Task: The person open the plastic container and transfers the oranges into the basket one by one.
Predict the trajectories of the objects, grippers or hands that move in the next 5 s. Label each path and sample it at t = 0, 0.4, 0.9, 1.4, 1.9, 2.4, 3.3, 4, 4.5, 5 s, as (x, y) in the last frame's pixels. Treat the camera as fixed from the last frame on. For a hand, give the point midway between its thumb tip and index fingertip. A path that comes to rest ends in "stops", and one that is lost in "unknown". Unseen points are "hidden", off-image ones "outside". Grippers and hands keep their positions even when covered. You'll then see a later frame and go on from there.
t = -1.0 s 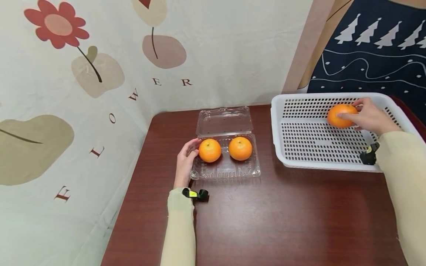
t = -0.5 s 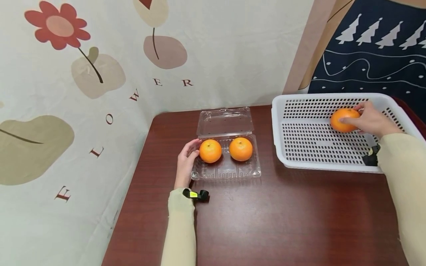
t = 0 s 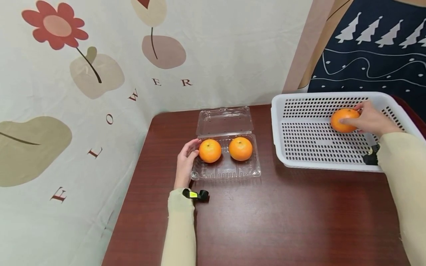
right hand: (345, 113) (346, 114) (348, 115) (350, 113) (351, 112) (352, 109) (346, 101) (327, 96) (314, 98) (304, 107)

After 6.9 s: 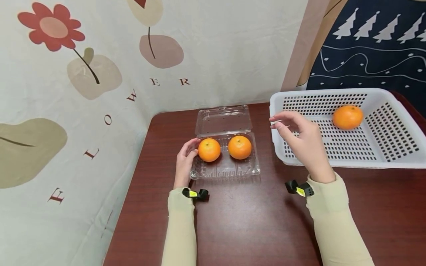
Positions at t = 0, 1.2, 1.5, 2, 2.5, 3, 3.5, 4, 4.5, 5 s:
right hand: (270, 121) (259, 125) (254, 129) (247, 136) (239, 142) (234, 147) stops

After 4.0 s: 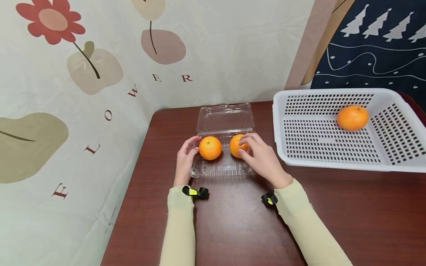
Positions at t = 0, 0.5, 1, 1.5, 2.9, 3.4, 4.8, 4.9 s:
right hand: (234, 149) (234, 148) (233, 148) (233, 148) (228, 151) stops

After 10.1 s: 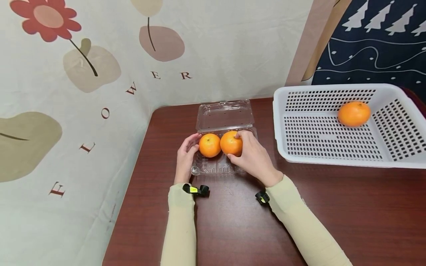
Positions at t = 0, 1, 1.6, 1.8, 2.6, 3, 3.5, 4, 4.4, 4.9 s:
orange: (232, 143) (232, 141) (233, 139) (233, 138) (235, 136) (238, 133) (243, 130) (249, 126) (254, 123) (258, 121)
right hand: (227, 147) (228, 145) (229, 143) (229, 143) (231, 141) (234, 138) (239, 135) (245, 131) (250, 128) (255, 126)

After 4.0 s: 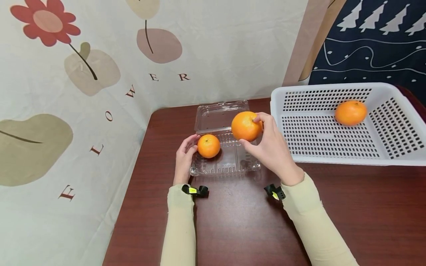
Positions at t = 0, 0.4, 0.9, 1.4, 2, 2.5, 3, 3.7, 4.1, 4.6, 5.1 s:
orange: (247, 126) (252, 123) (256, 121) (263, 119) (268, 118) (275, 116) (278, 117) (284, 117) (290, 115) (296, 112) (303, 111)
right hand: (243, 131) (248, 128) (254, 126) (260, 124) (266, 123) (274, 120) (276, 122) (283, 121) (290, 117) (295, 115) (302, 114)

